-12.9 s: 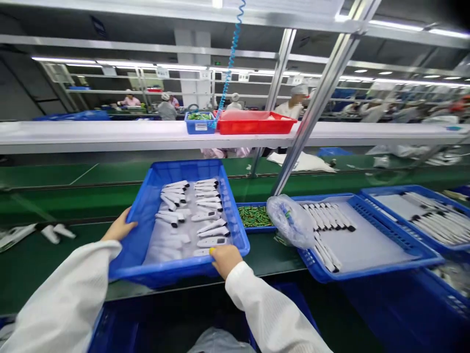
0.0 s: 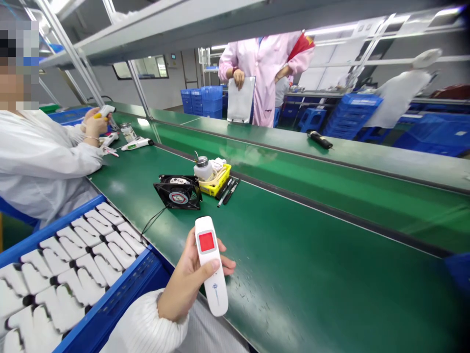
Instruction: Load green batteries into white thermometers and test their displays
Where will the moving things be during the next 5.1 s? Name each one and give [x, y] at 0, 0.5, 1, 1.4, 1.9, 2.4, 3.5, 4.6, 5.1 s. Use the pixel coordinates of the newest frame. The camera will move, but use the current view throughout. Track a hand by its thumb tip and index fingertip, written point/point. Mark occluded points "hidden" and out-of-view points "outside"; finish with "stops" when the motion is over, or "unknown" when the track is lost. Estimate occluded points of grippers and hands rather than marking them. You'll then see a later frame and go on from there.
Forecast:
white thermometer with red display: [211, 265] [214, 260] [273, 245] [276, 214] [272, 218] stops
black marker pen: [231, 191] [231, 191] [231, 191] [231, 191] hidden hidden hidden [237, 190] [277, 192]
left hand: [220, 255]/[212, 232] [221, 247]/[212, 227] [273, 242]/[262, 210] [260, 205]/[265, 199] [215, 186]/[220, 180] [215, 183]/[222, 180] [220, 184]/[223, 184] [232, 200]/[231, 199] [264, 208]/[266, 213]

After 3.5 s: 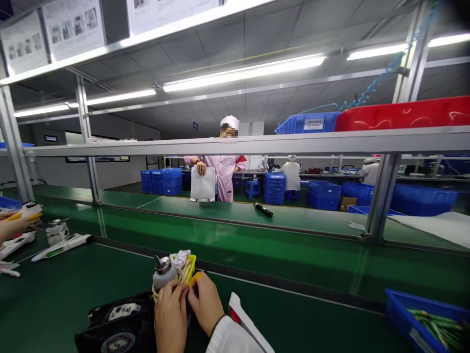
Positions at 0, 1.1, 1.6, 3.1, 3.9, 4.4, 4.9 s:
white thermometer with red display: [248, 323] [248, 323] [248, 323] outside outside stops
black marker pen: hidden [204, 288] [244, 284] [261, 290] [262, 286] [262, 286] [270, 288]
left hand: [184, 286]/[188, 284] [201, 307]/[199, 305] [238, 313]/[241, 319] [247, 321]/[240, 304] [247, 320]/[239, 306] [247, 320]/[236, 307] [235, 302]/[237, 302]
right hand: [193, 288]/[189, 287] [229, 295]/[226, 297] [232, 290]/[239, 295] [246, 296]/[248, 302] [248, 292]/[248, 299] [249, 292]/[248, 299] [251, 284]/[251, 289]

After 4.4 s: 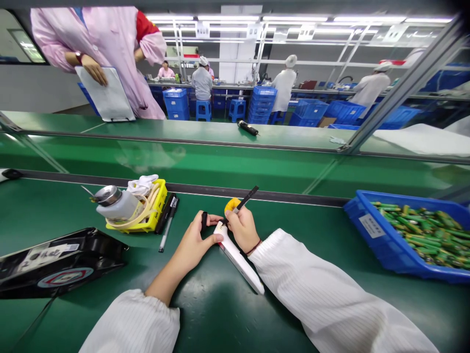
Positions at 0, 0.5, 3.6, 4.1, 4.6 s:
white thermometer with red display: [239, 257] [221, 233] stops
black marker pen: [242, 203] [251, 205] hidden hidden [218, 209]
left hand: [224, 233]/[213, 225] [212, 222]/[214, 220] unknown

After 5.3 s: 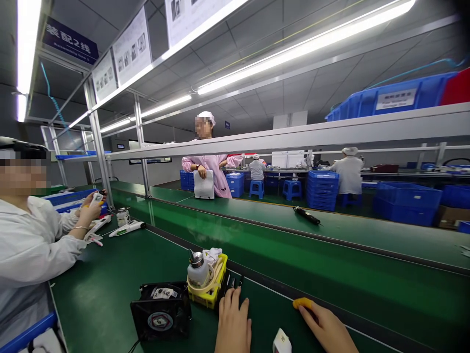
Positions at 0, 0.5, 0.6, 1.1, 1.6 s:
black marker pen: [237, 286] [231, 296] stops
left hand: [248, 319]/[250, 301] [255, 326]/[261, 309] [255, 325]/[264, 311] [256, 336]/[267, 320] [255, 340]/[267, 320]

